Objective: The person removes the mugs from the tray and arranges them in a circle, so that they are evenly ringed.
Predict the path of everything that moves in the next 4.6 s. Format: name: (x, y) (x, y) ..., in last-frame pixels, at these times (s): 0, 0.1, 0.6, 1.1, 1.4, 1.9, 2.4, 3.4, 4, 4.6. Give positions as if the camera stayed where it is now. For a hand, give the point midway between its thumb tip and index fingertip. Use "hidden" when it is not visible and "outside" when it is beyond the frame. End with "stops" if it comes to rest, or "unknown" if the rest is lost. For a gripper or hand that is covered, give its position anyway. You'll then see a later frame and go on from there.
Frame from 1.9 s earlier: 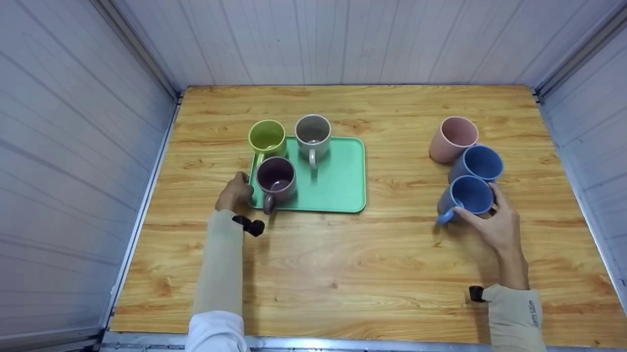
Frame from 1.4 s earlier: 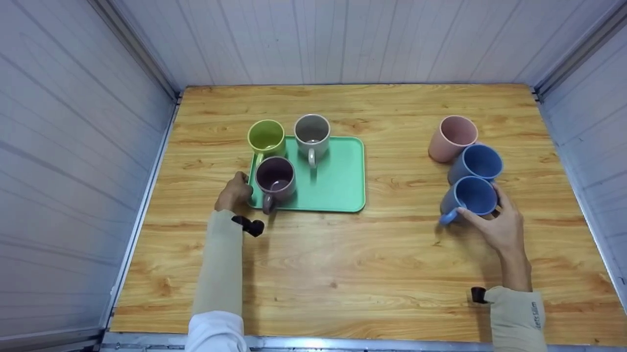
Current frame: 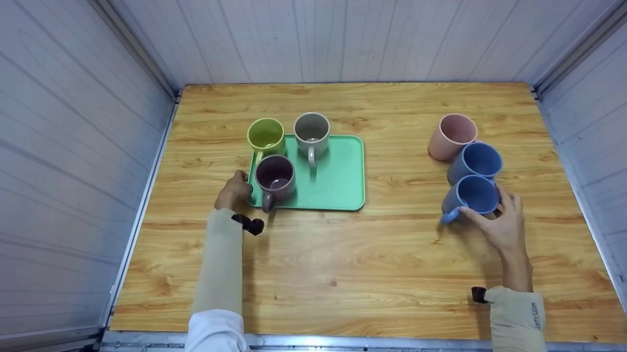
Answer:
right hand: (477, 195) (477, 195) (478, 194) (483, 187) (481, 181) (467, 167) (440, 156) (386, 148) (352, 155) (321, 165)

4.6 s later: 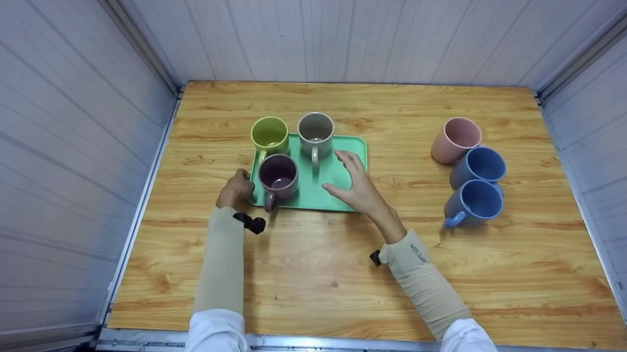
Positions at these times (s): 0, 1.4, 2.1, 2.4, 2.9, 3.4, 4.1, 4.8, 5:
dark purple mug: (279, 178) (279, 178) (279, 177) (279, 178) (279, 178) (282, 180) (301, 176) (327, 175) (336, 175)
right hand: (325, 166) (293, 172) (281, 171) (279, 171) (278, 172) (280, 175) (301, 169) (327, 170) (336, 169)

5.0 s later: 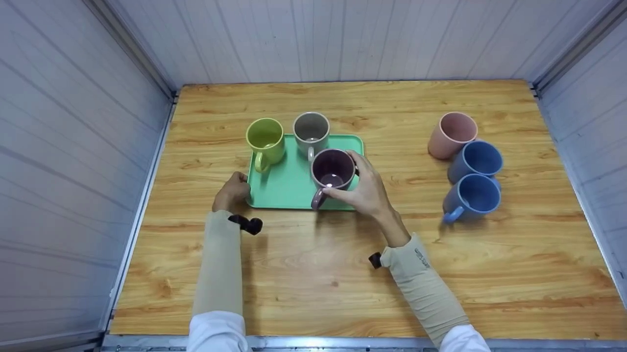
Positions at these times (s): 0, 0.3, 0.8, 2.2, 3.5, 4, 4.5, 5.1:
dark purple mug: (333, 174) (346, 174) (364, 176) (406, 182) (420, 184) (422, 185) (426, 187) (433, 188)
right hand: (332, 168) (346, 168) (363, 170) (406, 178) (420, 180) (424, 181) (430, 184) (437, 185)

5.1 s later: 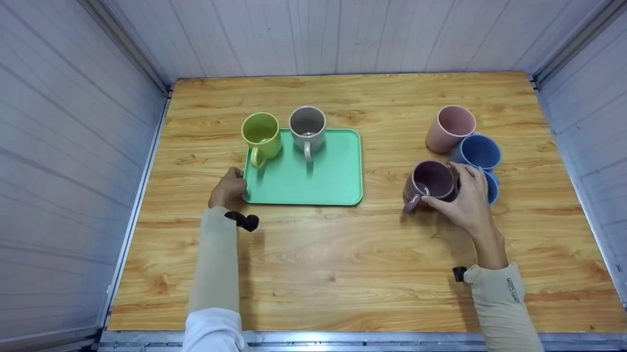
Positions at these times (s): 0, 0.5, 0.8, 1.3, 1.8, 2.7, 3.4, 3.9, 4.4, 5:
right hand: (434, 180) (435, 181) (435, 181) (434, 181) (435, 178) (391, 147) (358, 136) (345, 128) (328, 125) (317, 122)

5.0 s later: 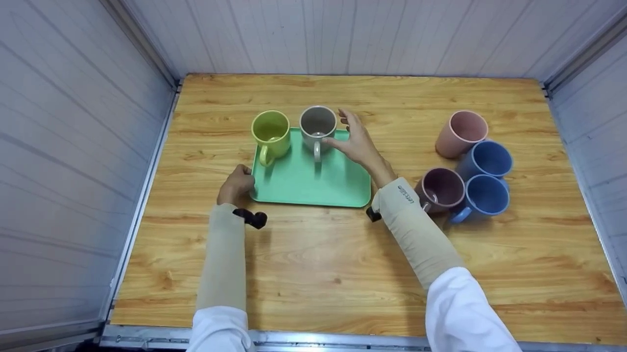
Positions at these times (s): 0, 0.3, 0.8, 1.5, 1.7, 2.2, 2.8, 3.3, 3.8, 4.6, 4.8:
light grey mug: (318, 128) (318, 128) (318, 128) (319, 128) (320, 130) (332, 133) (352, 137) (370, 143) (385, 153) (397, 159) (398, 159)
right hand: (328, 122) (325, 122) (323, 120) (319, 119) (320, 121) (333, 124) (352, 127) (371, 133) (388, 143) (398, 150) (399, 151)

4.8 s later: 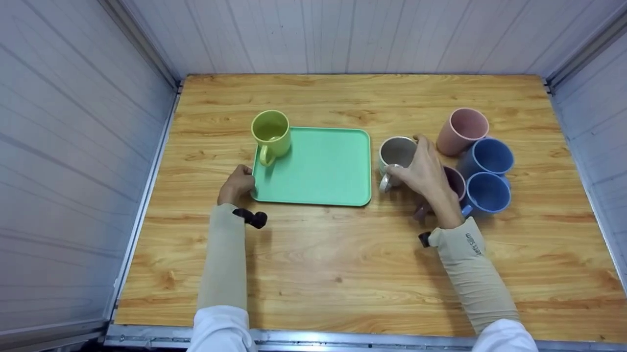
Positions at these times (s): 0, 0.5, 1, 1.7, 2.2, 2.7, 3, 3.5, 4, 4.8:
right hand: (398, 150) (404, 152) (405, 155) (406, 157) (421, 133) (396, 112) (363, 109) (325, 118) (297, 122) (283, 124)

